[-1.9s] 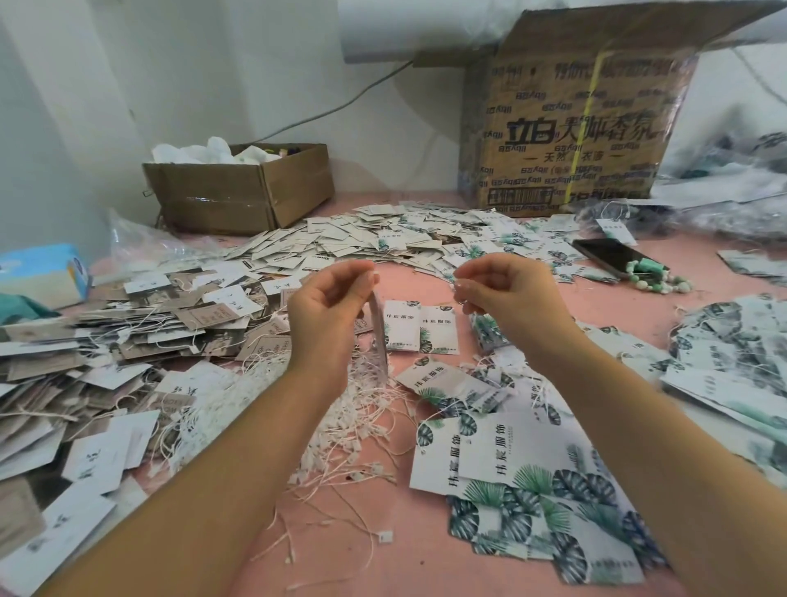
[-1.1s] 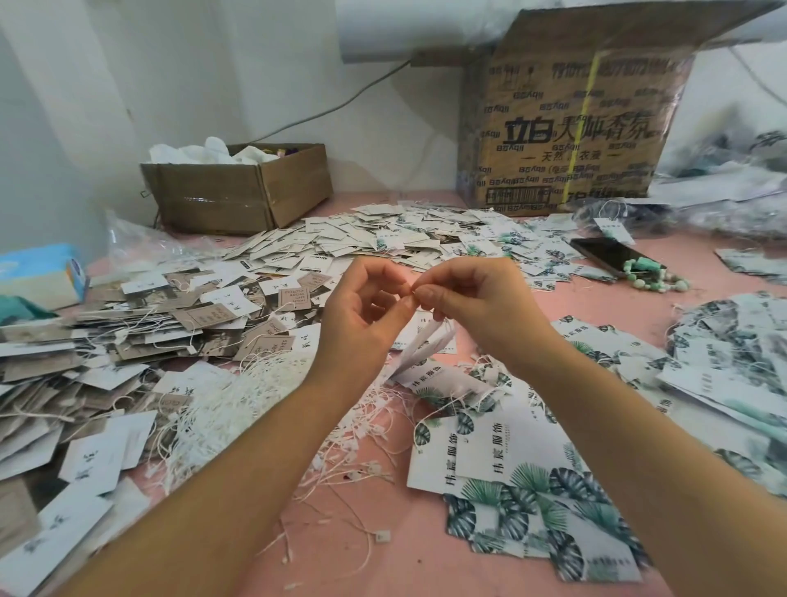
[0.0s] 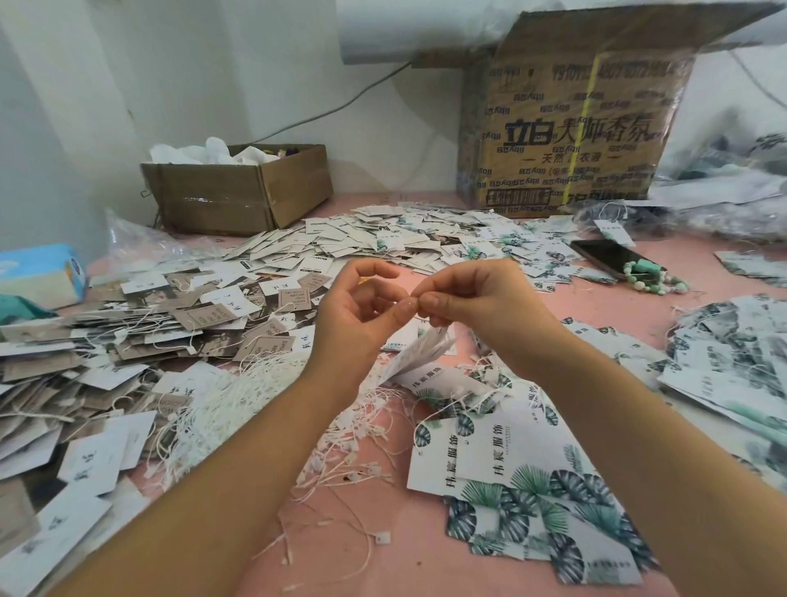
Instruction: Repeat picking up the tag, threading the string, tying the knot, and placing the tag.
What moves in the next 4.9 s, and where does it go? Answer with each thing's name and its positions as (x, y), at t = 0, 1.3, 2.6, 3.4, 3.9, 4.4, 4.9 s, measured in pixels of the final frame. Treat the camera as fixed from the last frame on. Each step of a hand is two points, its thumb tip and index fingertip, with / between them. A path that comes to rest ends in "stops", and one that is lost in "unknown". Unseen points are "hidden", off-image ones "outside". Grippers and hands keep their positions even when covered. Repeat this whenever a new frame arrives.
leaf-print tag set with string: (418, 352) (394, 320) (481, 403) stops
white tag string: hidden hidden (383, 400) (405, 327) (434, 303) (415, 335) hidden
left hand: (422, 305)/(400, 277) (397, 286)/(386, 268) (384, 405)/(388, 397) (407, 321)/(408, 325) (396, 310)/(398, 339) (407, 332)/(412, 344) (386, 333)/(390, 322)
right hand: (416, 304)/(410, 301) (414, 326)/(408, 334) (478, 349)/(506, 353) (398, 321)/(406, 340) (488, 280)/(486, 277) (416, 330)/(409, 322) (496, 342)/(487, 312)

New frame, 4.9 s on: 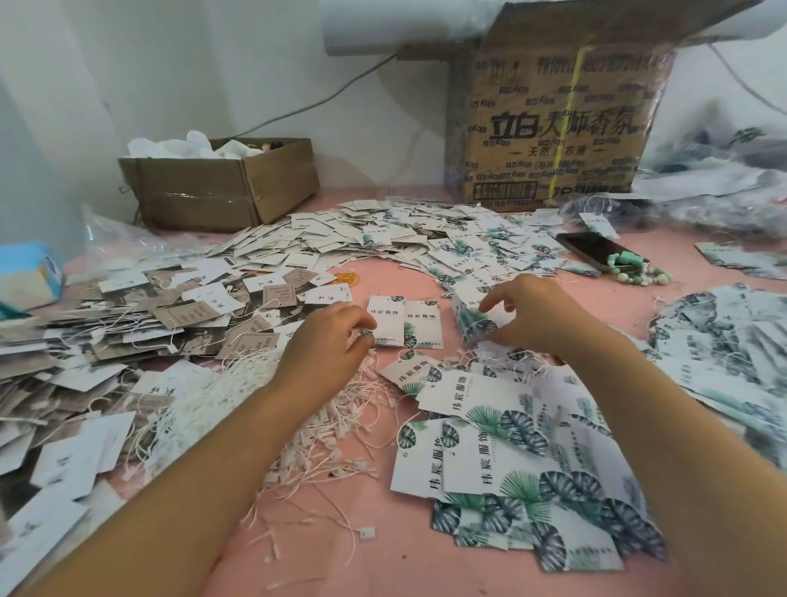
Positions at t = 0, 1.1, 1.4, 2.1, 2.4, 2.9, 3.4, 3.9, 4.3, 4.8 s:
leaf-print paper tag: (480, 314) (480, 314) (484, 309) (395, 304) (368, 317) (326, 305) (349, 315) (355, 312) (377, 315) (377, 319)
leaf-print paper tag: (423, 324) (423, 324) (423, 324) hidden hidden hidden (391, 268) (389, 327) (414, 320) (411, 289)
left hand: (372, 328)/(376, 316) (382, 334)/(381, 326) (383, 331)/(382, 325) (377, 289)/(399, 280) (340, 305)/(341, 295) (307, 298)/(311, 282) (334, 302)/(335, 287) (336, 308)/(368, 298) (373, 321)/(387, 303) (370, 319)/(359, 266)
right hand: (481, 335)/(473, 305) (488, 316)/(483, 304) (491, 286)/(491, 286) (411, 320)/(424, 318) (393, 315)/(396, 293) (378, 350)/(383, 316) (426, 273)/(425, 293) (398, 327)/(369, 307) (417, 306)/(398, 285) (419, 286)/(430, 265)

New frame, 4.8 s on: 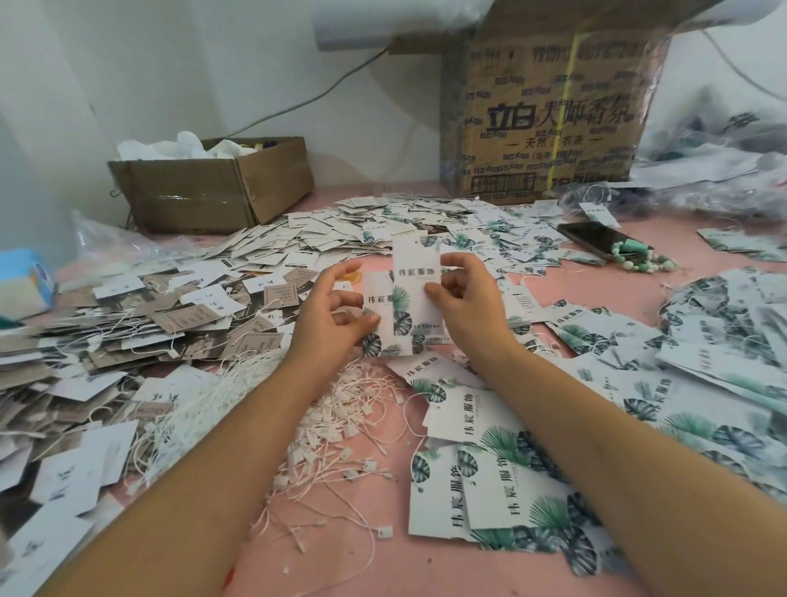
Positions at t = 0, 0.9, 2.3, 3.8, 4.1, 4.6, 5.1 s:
leaf-print paper tag: (385, 315) (391, 317) (401, 331) (392, 323) (389, 323) stops
leaf-print paper tag: (418, 283) (381, 303) (401, 327) (392, 320) (389, 319) stops
left hand: (378, 316)/(364, 261) (377, 306)/(380, 289) (392, 322)/(404, 316) (393, 304)/(389, 265) (392, 304)/(390, 267) (390, 307)/(390, 267) (389, 299)/(395, 267)
right hand: (427, 280)/(436, 258) (426, 299)/(408, 271) (395, 312)/(386, 299) (409, 270)/(411, 271) (405, 271)/(409, 273) stops

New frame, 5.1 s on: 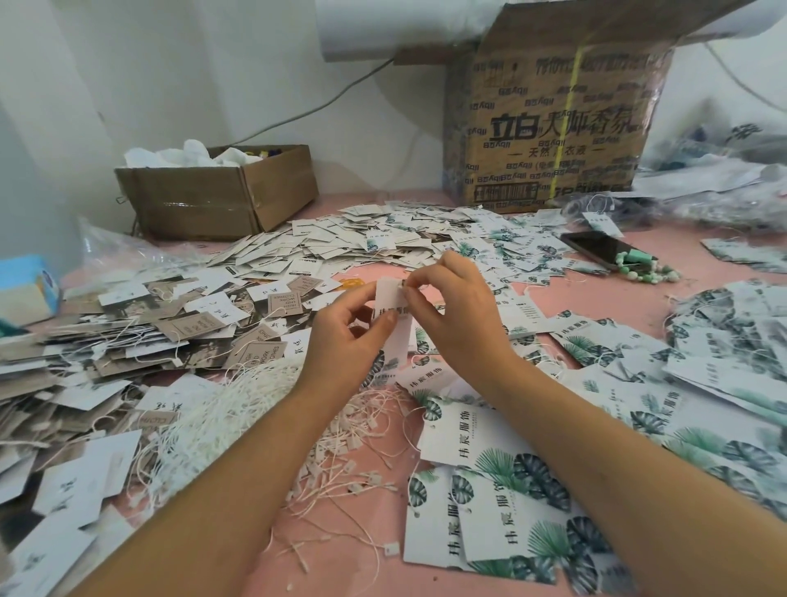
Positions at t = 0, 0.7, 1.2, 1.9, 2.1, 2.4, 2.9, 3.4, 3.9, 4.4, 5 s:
leaf-print paper tag: (390, 332) (384, 327) (384, 315) (385, 312) (395, 327) (372, 334) (361, 331) (373, 338) (407, 342) (406, 344) (400, 350)
leaf-print paper tag: (390, 329) (384, 323) (384, 311) (385, 312) (395, 327) (375, 331) (364, 330) (375, 338) (409, 342) (409, 344) (400, 350)
white tag string: (402, 286) (400, 286) (402, 281) (387, 279) (383, 284) (369, 286) (383, 277) (390, 273) (394, 280) (395, 277) (387, 281)
left hand: (394, 310)/(400, 279) (394, 302)/(391, 277) (398, 295)/(394, 274) (391, 285)/(397, 276) (382, 288)/(385, 285) (328, 274)/(338, 275) (322, 269)/(321, 254) (387, 273)/(383, 256) (383, 263)/(387, 264) (390, 264)/(391, 261) (389, 268)/(378, 270)
right hand: (407, 285)/(411, 287) (403, 286)/(410, 287) (405, 280)/(408, 282) (393, 280)/(388, 275) (389, 284)/(385, 279) (393, 288)/(399, 301) (448, 286)/(441, 279) (412, 277)/(404, 269) (395, 268)/(391, 262) (394, 260)/(384, 263) (380, 263)/(379, 270)

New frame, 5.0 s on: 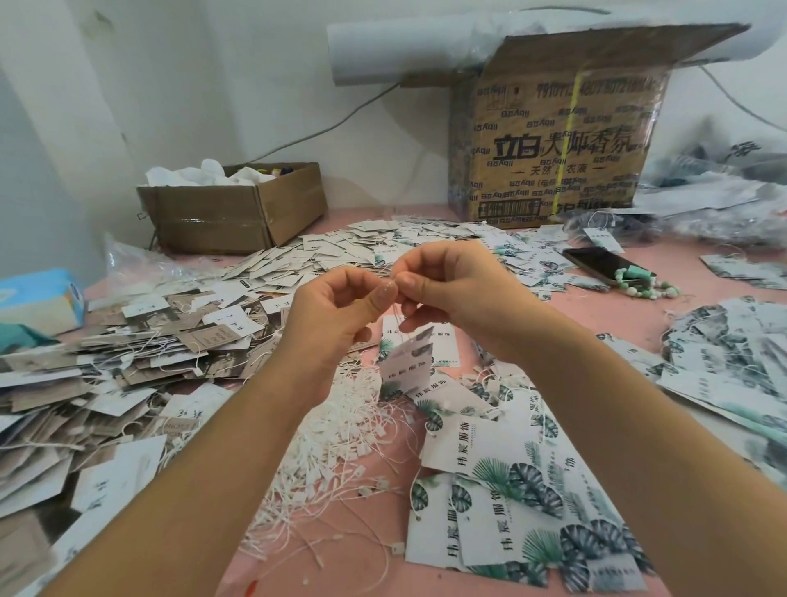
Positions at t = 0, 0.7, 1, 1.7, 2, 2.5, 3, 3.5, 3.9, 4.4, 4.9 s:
leaf-print paper tag: (408, 363) (395, 314) (384, 319) (483, 424) stops
leaf-print paper tag: (408, 363) (389, 303) (378, 311) (483, 424) stops
white tag string: hidden hidden hidden hidden hidden (413, 413) (391, 333) (421, 316) hidden hidden hidden
left hand: (398, 288)/(387, 289) (393, 306)/(375, 278) (384, 298)/(362, 278) (414, 415)/(416, 407) (417, 415)/(413, 408) (419, 403)/(419, 397) (401, 328)/(380, 324) (400, 324)/(384, 320) (397, 321)/(382, 321) (388, 335)/(380, 332) (380, 368)/(383, 336)
right hand: (390, 282)/(388, 290) (424, 307)/(411, 304) (403, 310)/(395, 315) (490, 386)/(496, 397) (473, 368)/(479, 391) (458, 354)/(455, 377) (392, 346)/(387, 327) (449, 295)/(452, 306) (501, 335)/(512, 329) (417, 320)/(398, 325) (401, 369)/(399, 324)

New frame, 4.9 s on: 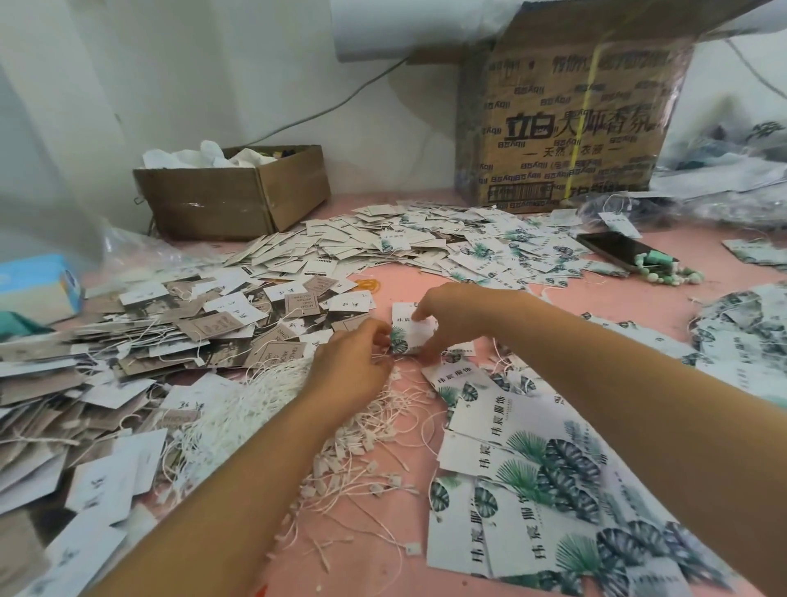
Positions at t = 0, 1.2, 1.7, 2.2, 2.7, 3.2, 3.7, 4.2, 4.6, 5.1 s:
left hand: (391, 358)/(394, 324) (391, 360)/(388, 315) (393, 353)/(398, 330) (399, 345)/(400, 326) (408, 342)/(391, 313) (392, 341)/(379, 306) (394, 346)/(389, 325) stops
right hand: (413, 359)/(409, 312) (402, 319)/(416, 323) (400, 362)/(406, 327) (397, 377)/(386, 283) (403, 367)/(396, 272) (443, 309)/(443, 274) (488, 321)/(531, 308) (493, 318)/(521, 306) (510, 358)/(503, 300) (542, 363)/(511, 310)

